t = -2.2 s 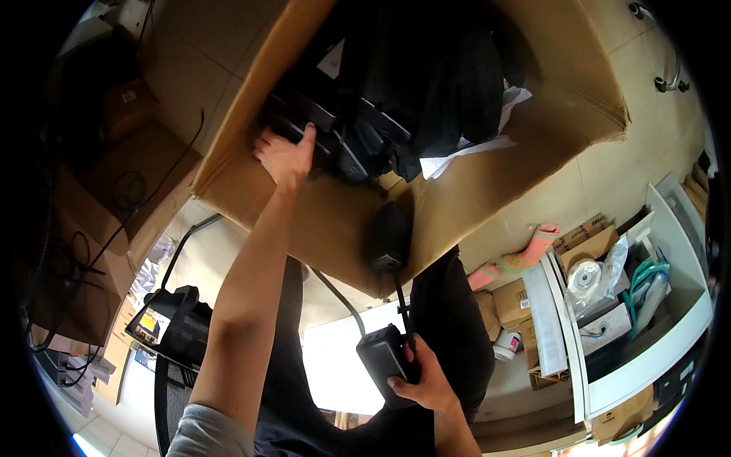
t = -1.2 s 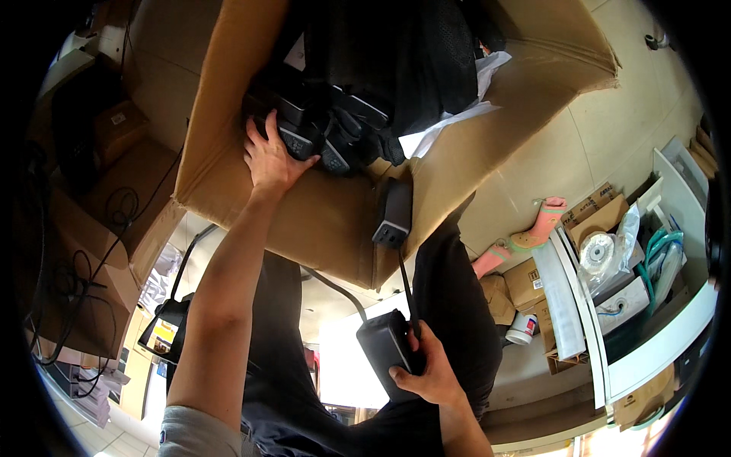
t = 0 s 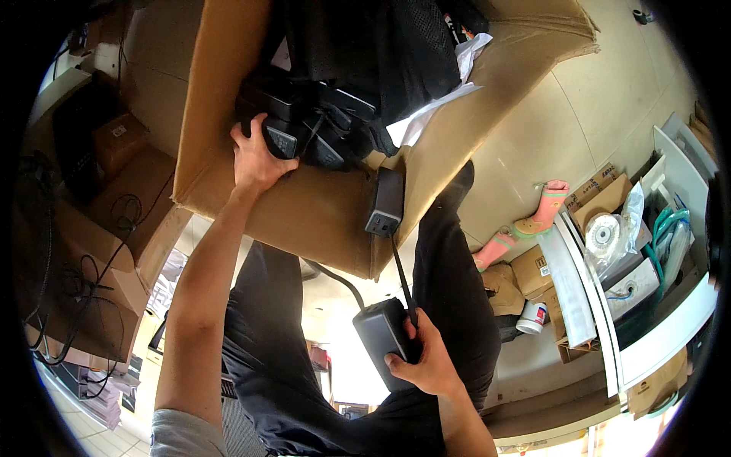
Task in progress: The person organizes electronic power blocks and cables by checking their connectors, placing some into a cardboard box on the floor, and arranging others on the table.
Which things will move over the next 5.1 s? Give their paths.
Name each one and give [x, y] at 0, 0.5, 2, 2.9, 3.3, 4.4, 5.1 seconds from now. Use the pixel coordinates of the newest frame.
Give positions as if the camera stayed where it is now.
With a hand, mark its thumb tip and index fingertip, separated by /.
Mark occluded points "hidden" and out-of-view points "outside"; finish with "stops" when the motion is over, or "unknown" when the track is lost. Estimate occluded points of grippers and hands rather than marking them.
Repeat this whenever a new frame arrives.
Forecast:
dark gray power bank with cable: [387, 343] [369, 321] [374, 331] [375, 329] [381, 316] hidden hidden
dark gray power bank with cable: [385, 202] [383, 208] [385, 203] [379, 206] [374, 220] hidden hidden
black and gray power bank: [278, 138] [285, 157] [351, 162] [362, 173] [243, 294] hidden hidden
pair of black power banks with cables: hidden hidden hidden [301, 157] hidden hidden [93, 424]
left hand: [293, 160]/[263, 112] [305, 185]/[290, 132] [328, 188]/[335, 139] [354, 201]/[356, 164] [279, 337]/[272, 266] unknown
right hand: [384, 359]/[408, 337] [368, 322]/[379, 305] [367, 336]/[382, 317] [372, 335]/[383, 316] [378, 319]/[387, 294] unknown

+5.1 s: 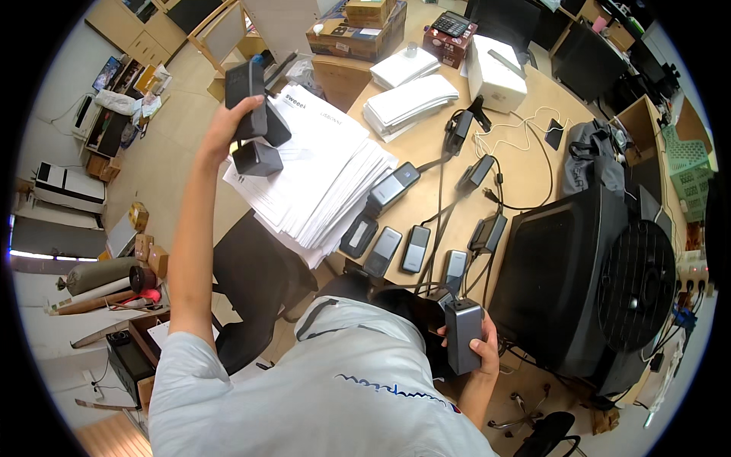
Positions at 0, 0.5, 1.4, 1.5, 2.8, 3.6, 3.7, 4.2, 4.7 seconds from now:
dark gray power bank with cable: [463, 336] [457, 312] [453, 298] [450, 294] [436, 306] [413, 252] [417, 249] [403, 245] [387, 274]
dark gray power bank with cable: [443, 300] [434, 287] [432, 278] [429, 280] hidden [483, 317] [490, 311] [498, 287] [474, 294]
black and gray power bank: [246, 98] [227, 108] [309, 90] [302, 97] [267, 143] stops
pair of black power banks with cables: [263, 145] [267, 145] [280, 161] [278, 161] [291, 158] stops
left hand: [262, 102]/[263, 109] [226, 121]/[238, 109] [304, 115]/[305, 102] [293, 120]/[296, 97] [415, 307]/[435, 280] [420, 267]/[417, 236] [424, 262]/[420, 234] [405, 236]/[396, 219] [380, 237]/[403, 254]
right hand: [471, 342]/[462, 310] [466, 316]/[460, 287] [458, 299]/[457, 274] [455, 296]/[454, 272] [428, 319]/[449, 304] [515, 327]/[497, 341] [516, 317]/[501, 331] [519, 298]/[515, 312] [491, 298]/[492, 308]

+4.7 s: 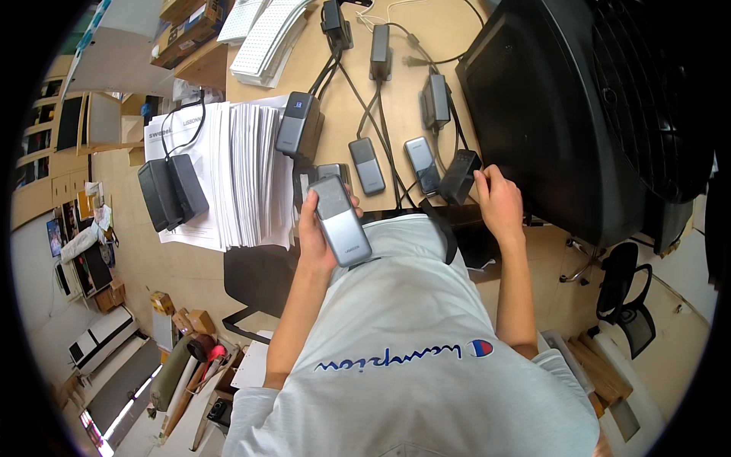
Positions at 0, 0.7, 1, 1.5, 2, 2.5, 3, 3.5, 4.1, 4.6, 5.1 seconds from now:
dark gray power bank with cable: [340, 221] [359, 211] [370, 219] [381, 205] [386, 200] [375, 165] [363, 167] [365, 178] [358, 180] [357, 174] [363, 169]
left hand: [306, 191]/[345, 189] [334, 168]/[384, 175] [343, 176]/[396, 183] [382, 193]/[393, 186] [404, 214]/[389, 184] [392, 182]/[363, 176] [381, 176]/[343, 167] [362, 124]/[343, 97] [344, 80]/[373, 59] [352, 84]/[367, 59] [373, 189]/[347, 156]
right hand: [476, 173]/[485, 182] [463, 169]/[467, 174] [465, 175]/[472, 177] [398, 188]/[391, 181] [400, 147]/[382, 152] [383, 76]/[378, 80] [399, 71]/[388, 77] [383, 83]/[366, 89] [375, 82]/[361, 91] [378, 92]/[379, 91] [395, 137]/[393, 131]

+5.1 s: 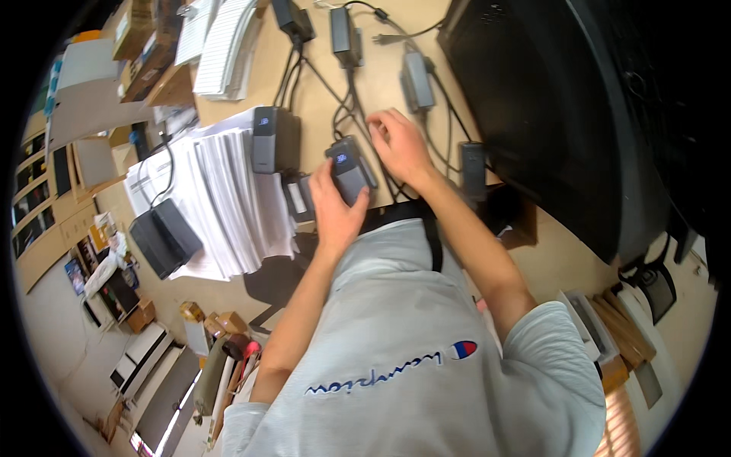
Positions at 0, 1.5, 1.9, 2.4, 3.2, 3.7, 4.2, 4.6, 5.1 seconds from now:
dark gray power bank with cable: [348, 171] [351, 201] [351, 201] hidden hidden hidden hidden hidden hidden
dark gray power bank with cable: [473, 169] [371, 227] [346, 196] [351, 183] [351, 188] [349, 188] [348, 183] [348, 179] [349, 174]
left hand: [364, 190]/[330, 160] [359, 243]/[372, 229] [345, 210]/[357, 205] [362, 213]/[336, 197] [332, 98]/[322, 65] [333, 89]/[339, 47] [328, 122]/[313, 106] [325, 160]/[348, 157] [321, 158]/[354, 150]
right hand: [378, 130]/[374, 122] [481, 112]/[458, 114] [405, 79]/[389, 87] [366, 72]/[353, 81] [349, 71]/[339, 79] [347, 69]/[338, 77] [368, 111]/[370, 104] [347, 175]/[361, 146] [363, 149]/[358, 141]

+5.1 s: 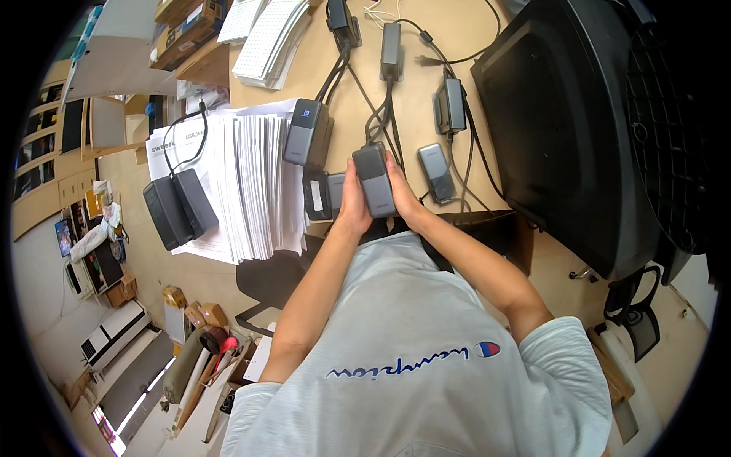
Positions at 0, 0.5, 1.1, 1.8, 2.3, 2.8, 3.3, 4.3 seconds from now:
dark gray power bank with cable: [373, 181] [375, 174] [374, 168] [369, 151] [365, 146] stops
black braided cable: hidden hidden hidden hidden hidden [461, 191] [461, 191] [464, 173]
left hand: [349, 160]/[380, 159] [347, 156]/[381, 155] [350, 144]/[378, 143] [350, 126]/[379, 130] [347, 119]/[375, 128] [353, 202]/[327, 191] [353, 202]/[343, 197] [351, 212]/[313, 193]
right hand: [391, 159]/[384, 152] [387, 138]/[380, 138] [388, 132]/[366, 137] [389, 123]/[360, 130] [389, 121]/[359, 129] [374, 208]/[369, 203] [352, 225]/[342, 209] [446, 183]/[454, 163]

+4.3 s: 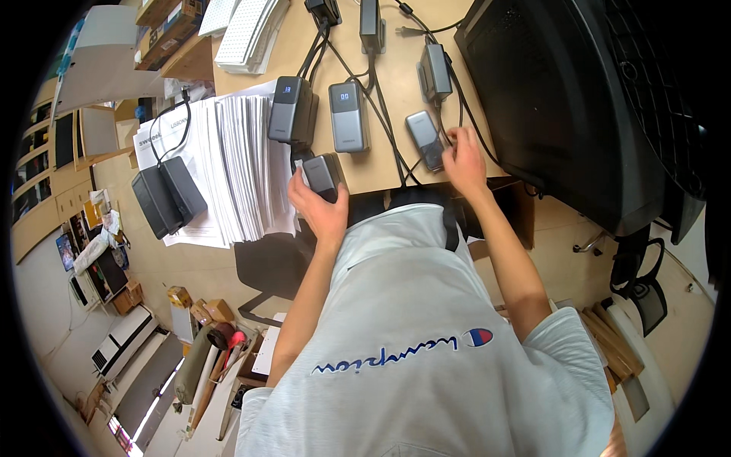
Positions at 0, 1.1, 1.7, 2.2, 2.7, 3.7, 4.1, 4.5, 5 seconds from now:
black and gray power bank: [153, 202] [153, 202] [153, 202] [153, 202] [153, 202] [135, 260] [234, 189] [300, 168] [337, 159]
black braided cable: [456, 139] [451, 171] [468, 171] [483, 180] [438, 143] [470, 86] [457, 96] [643, 148] hidden
left hand: [342, 186]/[302, 170] [422, 154]/[422, 137] [400, 172]/[401, 153] [443, 206]/[428, 225] [448, 95]/[458, 110] [119, 268]/[129, 224] [190, 187]/[232, 158] [264, 152]/[293, 135] [306, 124]/[339, 113]
right hand: [439, 151]/[445, 131] [439, 177]/[448, 156] [479, 170]/[459, 192] [549, 100]/[522, 99] [416, 209]/[406, 208] [486, 109]/[483, 96] [458, 111]/[463, 96] unknown

